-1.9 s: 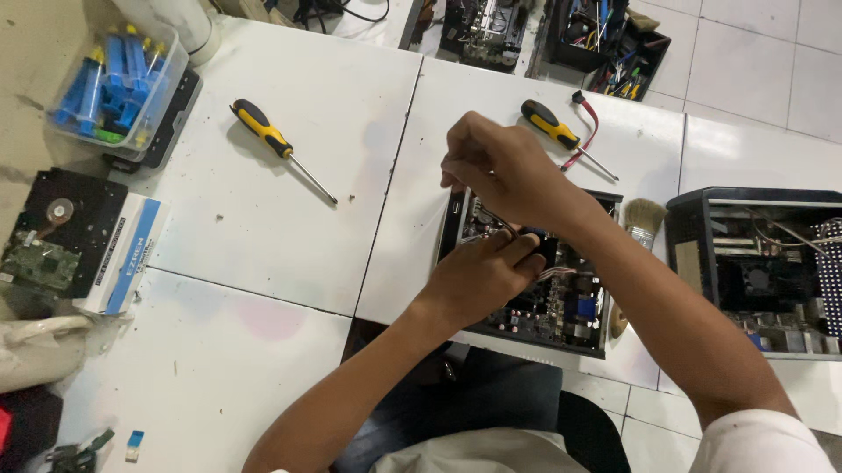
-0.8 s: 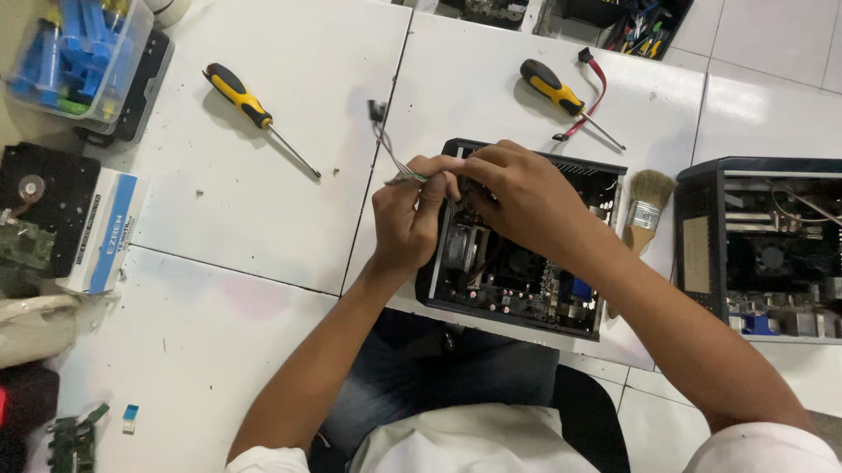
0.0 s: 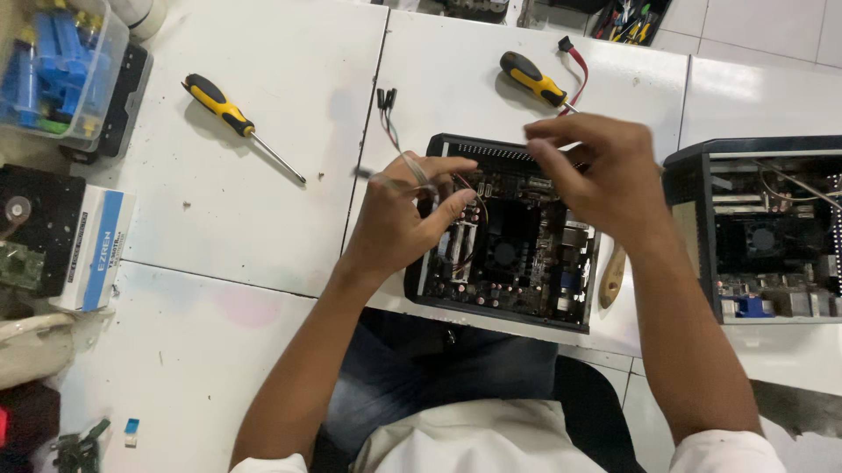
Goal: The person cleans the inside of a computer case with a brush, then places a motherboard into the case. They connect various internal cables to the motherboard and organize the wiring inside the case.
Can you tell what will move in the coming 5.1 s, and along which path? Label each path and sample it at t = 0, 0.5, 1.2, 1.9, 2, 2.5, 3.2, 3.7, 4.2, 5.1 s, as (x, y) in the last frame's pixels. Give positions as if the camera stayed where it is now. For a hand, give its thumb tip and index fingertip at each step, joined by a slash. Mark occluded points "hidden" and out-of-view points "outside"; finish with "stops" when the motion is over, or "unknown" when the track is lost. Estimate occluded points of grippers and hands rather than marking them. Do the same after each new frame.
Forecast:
bundle of thin front-panel wires with black connectors: (418, 173) (521, 246) (516, 253) (525, 249) (523, 245) (536, 229) (546, 228) (556, 222) (558, 223) (552, 228)
left hand: (469, 191)/(471, 167) (495, 284)/(532, 218) (504, 271)/(524, 216) (506, 272)/(521, 215) (506, 276)/(516, 221) (507, 265)/(527, 217) (498, 273)/(523, 216) (526, 277)/(543, 196) (530, 272)/(551, 195) (502, 279)/(534, 224)
right hand: (532, 146)/(526, 126) (556, 124)/(549, 130) (598, 102)/(542, 124) (596, 101)/(539, 127) (600, 102)/(544, 121) (595, 99)/(539, 124) (589, 104)/(536, 132) (579, 103)/(534, 133) (584, 100)/(536, 131) (558, 118)/(536, 134)

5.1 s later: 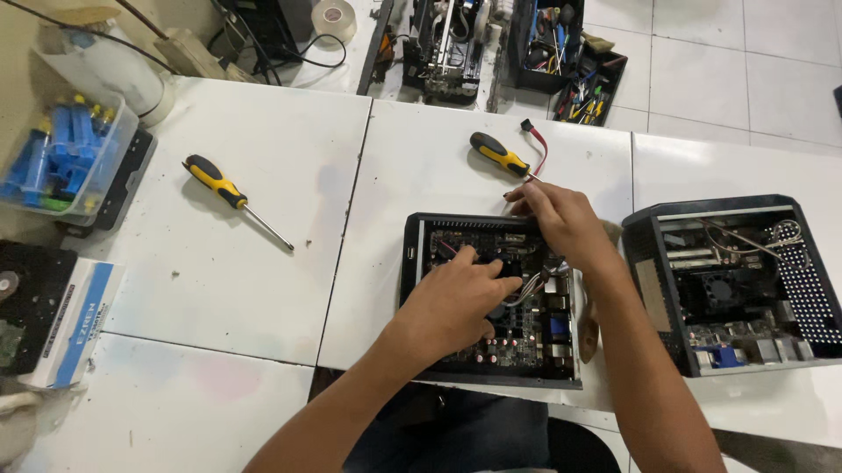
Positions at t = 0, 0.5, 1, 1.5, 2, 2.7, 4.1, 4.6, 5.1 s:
bundle of thin front-panel wires with black connectors: (529, 286) (531, 295) (442, 220) (442, 231) (429, 225) (425, 239) (437, 231) (437, 232) (452, 229)
left hand: (486, 337)/(512, 283) (506, 334)/(513, 292) (465, 242)/(456, 241) (461, 256)/(440, 268) (442, 238)/(430, 225) (437, 236)/(408, 238) (414, 206)/(415, 211) (415, 209)/(414, 211) (426, 192)/(429, 205)
right hand: (525, 187)/(508, 201) (519, 187)/(517, 201) (512, 184)/(502, 174) (445, 210)/(430, 205) (436, 216)/(425, 200) (418, 235)/(416, 225) (464, 216)/(447, 193) (457, 191)/(451, 184) (482, 219)/(463, 210)

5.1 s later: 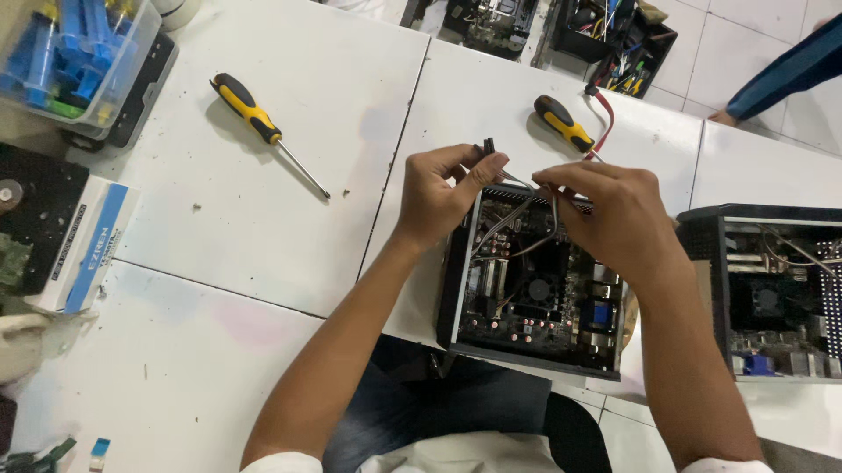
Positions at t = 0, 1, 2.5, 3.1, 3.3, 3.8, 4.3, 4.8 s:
bundle of thin front-panel wires with black connectors: (521, 200) (490, 205) (496, 207) (497, 206) (502, 206) stops
left hand: (504, 155)/(502, 170) (450, 139)/(462, 158) (453, 141)/(467, 158) (453, 141)/(467, 158) (464, 142)/(477, 150) (460, 138)/(471, 159) (467, 139)/(477, 159) (469, 142)/(478, 161)
right hand: (553, 194)/(536, 180) (520, 210)/(522, 209) (508, 208)/(514, 204) (504, 206)/(512, 206) (508, 202)/(518, 205) (519, 209)/(525, 208) (535, 223)/(528, 214) (545, 229)/(537, 220)

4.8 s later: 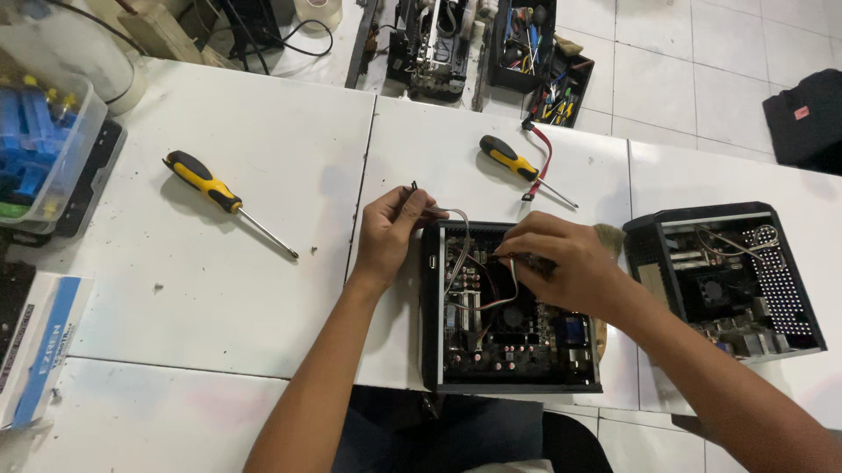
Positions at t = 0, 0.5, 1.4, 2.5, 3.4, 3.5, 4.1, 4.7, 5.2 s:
bundle of thin front-panel wires with black connectors: (464, 246) (465, 243) (465, 243) (466, 249) (481, 248) (478, 251) (484, 233) stops
left hand: (423, 190)/(434, 205) (425, 191)/(435, 204) (424, 190)/(436, 206) (425, 194)/(437, 209) (482, 230)/(475, 219) (480, 235)/(469, 230) (475, 221)/(474, 215) (470, 220)/(465, 212) (475, 218)/(466, 206)
right hand: (505, 260)/(496, 253) (492, 234)/(492, 234) (479, 235)/(480, 235) (472, 241)/(479, 240) (472, 218)/(462, 198) (464, 226)/(453, 205) (487, 208)/(477, 180) (474, 209)/(470, 202) (475, 202)/(483, 191)

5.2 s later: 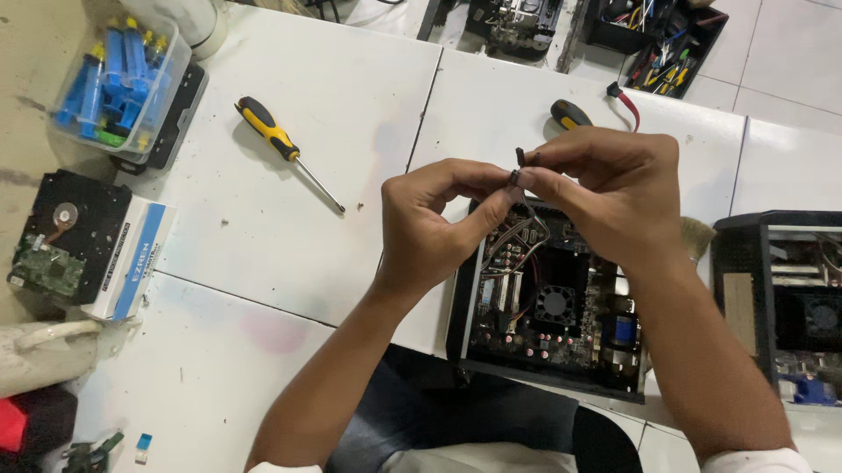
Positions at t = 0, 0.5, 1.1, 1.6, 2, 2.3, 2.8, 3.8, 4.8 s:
left hand: (517, 194)/(510, 179) (510, 199)/(514, 179) (514, 196)/(514, 182) (509, 189)/(510, 178) (513, 195)/(514, 178) (507, 191)/(507, 182) (501, 186)/(498, 178) (515, 197)/(516, 188) (510, 194)/(513, 186)
right hand: (523, 176)/(534, 164) (524, 187)/(522, 172) (520, 181)/(519, 175) (517, 178)/(523, 172) (519, 183)/(527, 177) (519, 182)/(521, 172) (520, 188)/(516, 176) (532, 195)/(537, 182) (521, 197)/(524, 192)

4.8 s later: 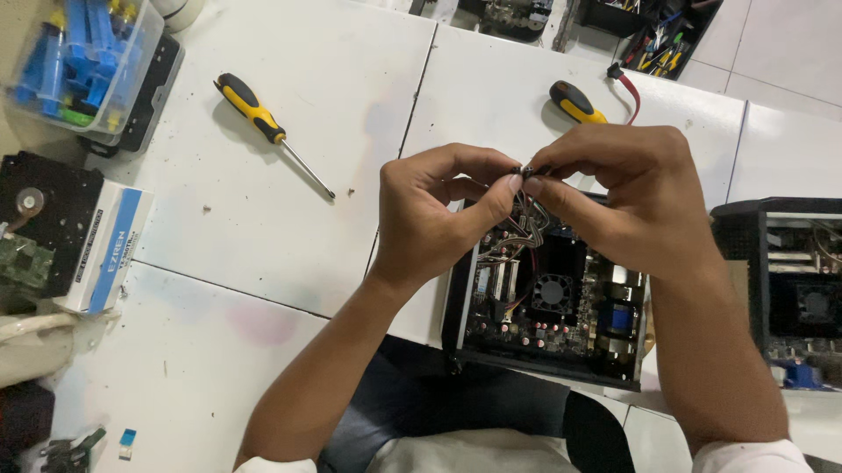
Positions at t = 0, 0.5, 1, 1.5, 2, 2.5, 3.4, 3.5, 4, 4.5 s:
left hand: (514, 180)/(517, 171) (518, 188)/(519, 178) (521, 195)/(523, 184) (535, 204)/(526, 193) (506, 178)/(500, 178) (507, 198)/(523, 181) (508, 192)/(512, 172) (507, 196)/(512, 176) (508, 180)/(507, 179) (498, 175)/(506, 174)
right hand: (524, 182)/(527, 178) (529, 188)/(522, 183) (525, 192)/(528, 188) (531, 197)/(537, 193) (538, 157)/(538, 144) (536, 197)/(514, 190) (526, 184)/(518, 179) (526, 182)/(519, 178) (524, 168)/(515, 169) (528, 173)/(503, 167)

